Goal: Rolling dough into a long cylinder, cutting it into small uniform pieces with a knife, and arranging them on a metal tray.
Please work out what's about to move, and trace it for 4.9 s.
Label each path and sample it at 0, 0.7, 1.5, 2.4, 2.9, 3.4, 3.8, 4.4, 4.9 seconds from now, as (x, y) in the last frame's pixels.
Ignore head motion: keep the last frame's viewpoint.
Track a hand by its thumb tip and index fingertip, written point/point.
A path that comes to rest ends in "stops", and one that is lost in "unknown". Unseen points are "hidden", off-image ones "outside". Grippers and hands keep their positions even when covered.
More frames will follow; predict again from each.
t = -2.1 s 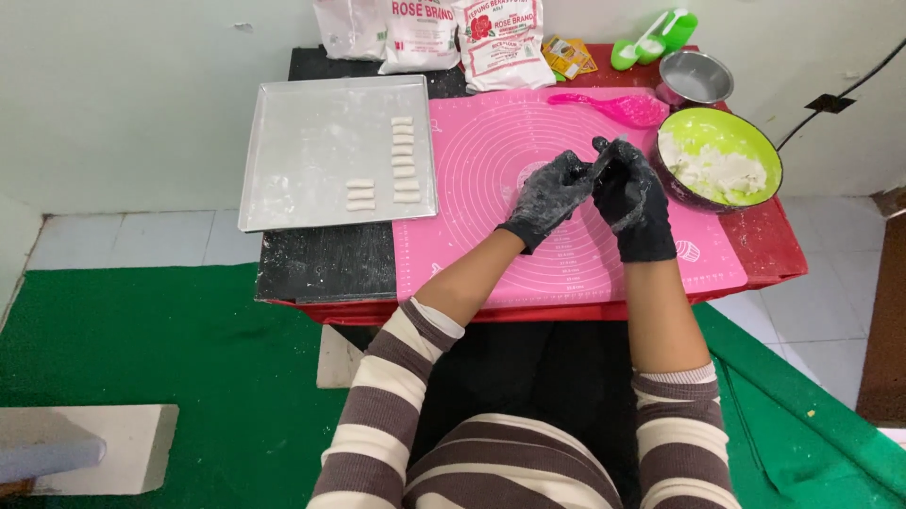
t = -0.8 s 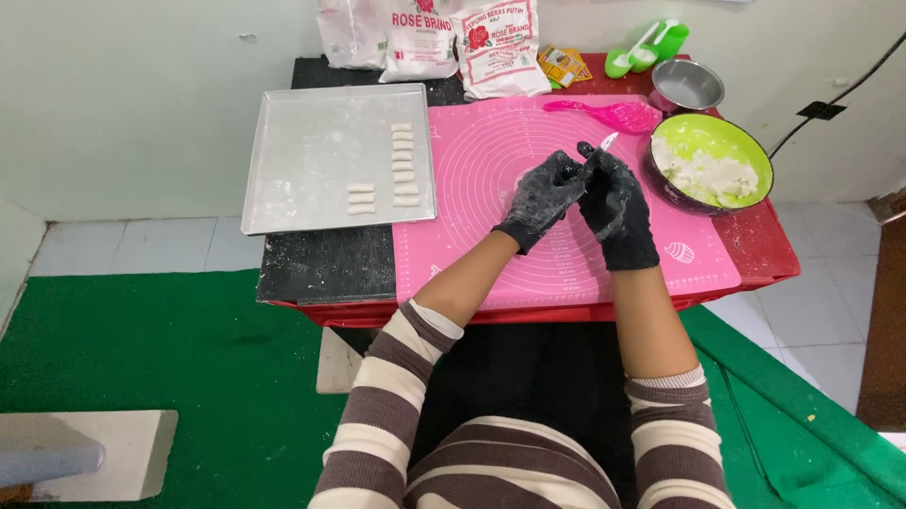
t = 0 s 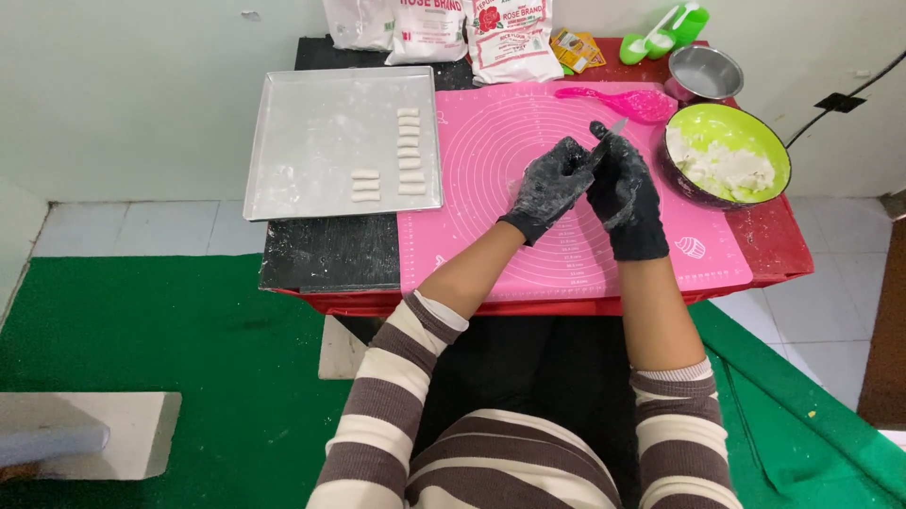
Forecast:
knife with green handle: (595, 156) (582, 162) (583, 170) (579, 162) (567, 152) (567, 153) (614, 167) (609, 182) (607, 183)
left hand: (590, 170)/(584, 169) (574, 159)/(580, 158) (580, 161)/(589, 160) (570, 153)/(584, 154) (574, 134)/(568, 134) (558, 129)/(549, 145) (548, 123)/(566, 127) (541, 119)/(548, 126) (546, 118)/(550, 128)
right hand: (611, 141)/(597, 127) (590, 151)/(584, 150) (629, 108)/(620, 106) (586, 131)/(609, 124) (641, 106)/(644, 114) (573, 189)/(580, 158) (616, 186)/(632, 185) (611, 197)/(627, 202) (612, 201)/(623, 197)

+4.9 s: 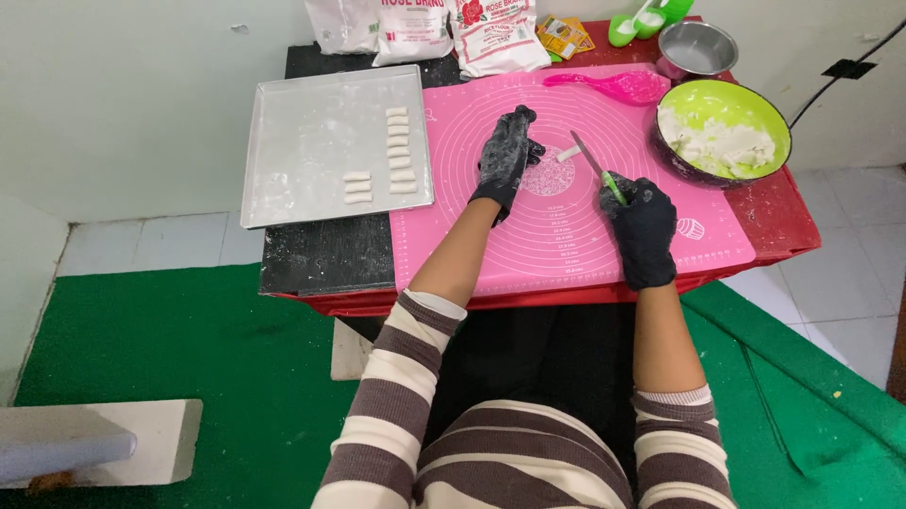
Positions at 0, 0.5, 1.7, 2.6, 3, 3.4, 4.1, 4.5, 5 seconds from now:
knife with green handle: (600, 171) (602, 173) (598, 175) (608, 180) (608, 174) (608, 169) (610, 188) stops
small white dough cylinder: (569, 153) (569, 153) (569, 153) (569, 153) hidden hidden hidden hidden (383, 128)
left hand: (531, 110)/(537, 119) (533, 111)/(538, 122) (537, 116)/(535, 124) (522, 90)/(526, 94) (450, 187)/(458, 167) (457, 199)/(465, 178) (462, 200)/(470, 180) (470, 194)/(476, 176) (516, 230)/(516, 213)
right hand: (606, 189)/(618, 185) (607, 192)/(615, 184) (601, 193)/(609, 181) (619, 177)/(607, 153) (564, 171)/(553, 145) (590, 188)/(584, 173) (578, 178)/(577, 163) (570, 152)/(566, 140) (390, 130)/(388, 120)

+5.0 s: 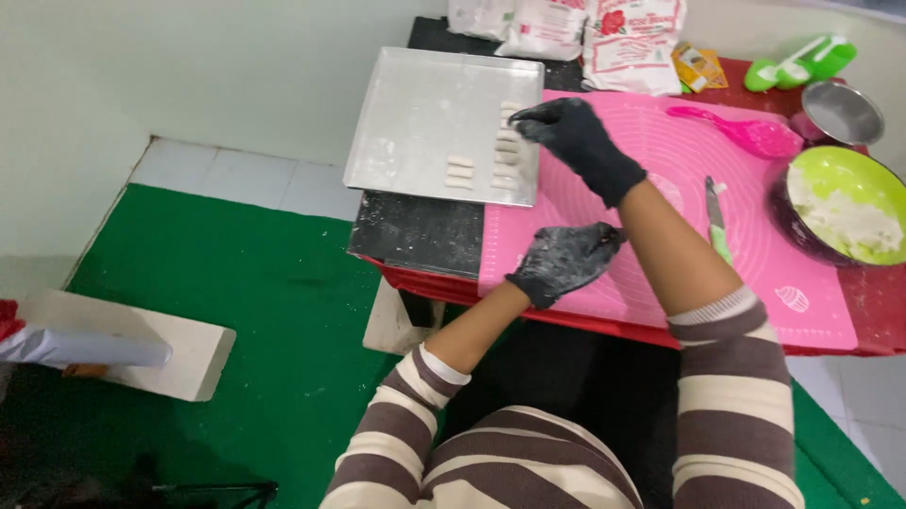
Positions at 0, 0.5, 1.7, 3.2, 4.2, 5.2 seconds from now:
small white dough cylinder: (514, 124) (463, 151) (467, 153) stops
left hand: (609, 256)/(613, 239) (608, 255)/(606, 241) (613, 255)/(610, 246) (624, 258)/(624, 249) (613, 257)/(629, 245) (654, 261)/(629, 263)
right hand: (516, 127)/(514, 116) (462, 149)/(460, 143) (470, 147)/(471, 147) (710, 184)/(707, 176) (789, 216)/(806, 209) outside/(876, 172)

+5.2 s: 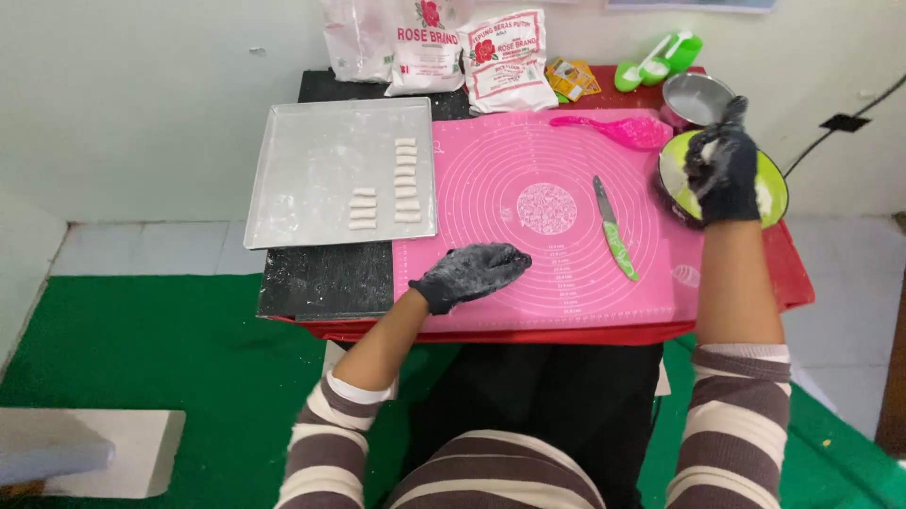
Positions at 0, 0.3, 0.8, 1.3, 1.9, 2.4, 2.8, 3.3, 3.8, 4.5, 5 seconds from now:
white dough lump: (709, 150) (653, 153) (563, 159) (512, 164) (511, 169) (511, 171) (509, 172) (508, 168) (510, 169) (512, 170) (527, 180)
crumbly white dough clump: hidden hidden hidden hidden hidden hidden hidden (678, 169) (682, 169) (719, 129) (565, 145)
left hand: (528, 262)/(520, 265) (568, 200)/(575, 205) (553, 159)/(553, 151) (519, 155)/(524, 152) (518, 158)/(528, 161) (517, 159)/(526, 162) (514, 160)/(523, 163) (514, 156)/(525, 160) (518, 158)/(526, 162) (517, 157)/(528, 162) (508, 166)/(538, 174)
right hand: (744, 100)/(716, 142) (653, 119)/(634, 147) (581, 129)/(560, 136) (579, 126)/(566, 113) (669, 170)/(691, 151) (663, 170)/(675, 150) (670, 170)/(683, 146) (681, 186)/(682, 140) (679, 177)/(689, 145) (703, 131)/(706, 130) (554, 146)/(556, 134)

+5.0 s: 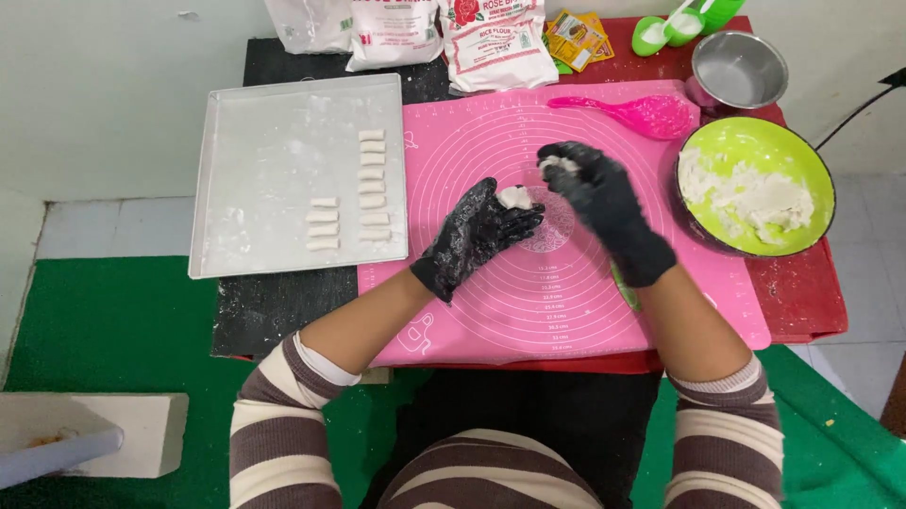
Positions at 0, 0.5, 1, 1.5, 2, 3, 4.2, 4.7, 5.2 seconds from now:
white dough lump: (514, 198) (526, 197) (583, 186) (592, 199) (585, 200) (493, 164) (505, 213) (509, 203) (505, 202)
left hand: (490, 183)/(527, 190) (496, 174)/(539, 190) (486, 179)/(534, 188) (487, 178)/(540, 187) (487, 177)/(539, 185) (429, 160)/(439, 131) (503, 248)/(495, 172) (499, 291)/(473, 187) (497, 291)/(476, 186)
right hand: (543, 168)/(547, 149) (505, 213)/(511, 173) (587, 156)/(563, 168) (608, 143)/(585, 172) (601, 146)/(586, 173) (501, 158)/(510, 137) (501, 252)/(497, 198) (490, 230)/(499, 178) (484, 228)/(498, 177)

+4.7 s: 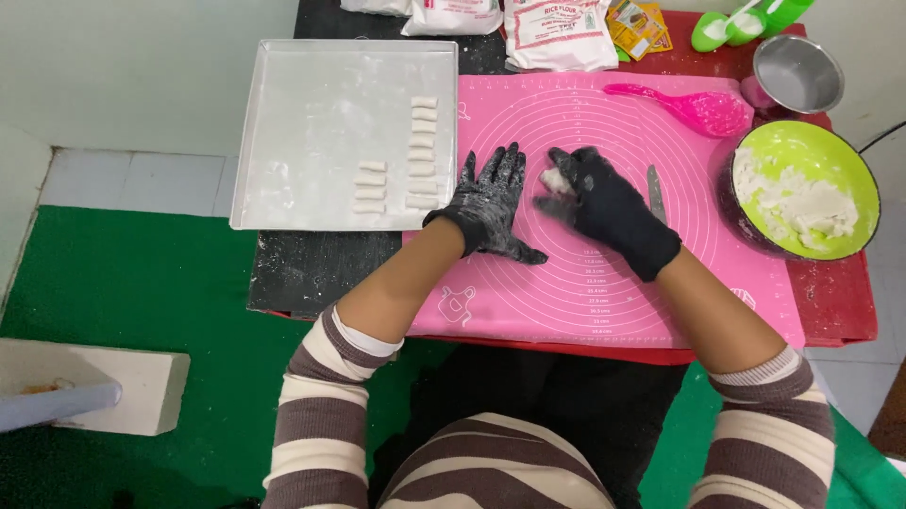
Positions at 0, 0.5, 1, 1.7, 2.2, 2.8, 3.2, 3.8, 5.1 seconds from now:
white dough lump: (556, 180) (550, 179) (548, 173) (551, 184) (550, 184) (551, 175) (599, 147) (600, 144) (564, 166)
left hand: (539, 265)/(521, 160) (536, 266)/(522, 160) (537, 265)/(522, 161) (537, 265)/(523, 159) (537, 265)/(523, 159) (536, 267)/(524, 161) (534, 267)/(523, 161) (536, 266)/(524, 162) (558, 173)/(550, 155)
right hand: (535, 205)/(548, 154) (526, 202)/(544, 153) (531, 185)/(544, 149) (531, 208)/(538, 176) (534, 198)/(544, 168) (541, 181)/(547, 167) (594, 122)/(593, 124) (593, 128)/(584, 127) (567, 147)/(562, 123)

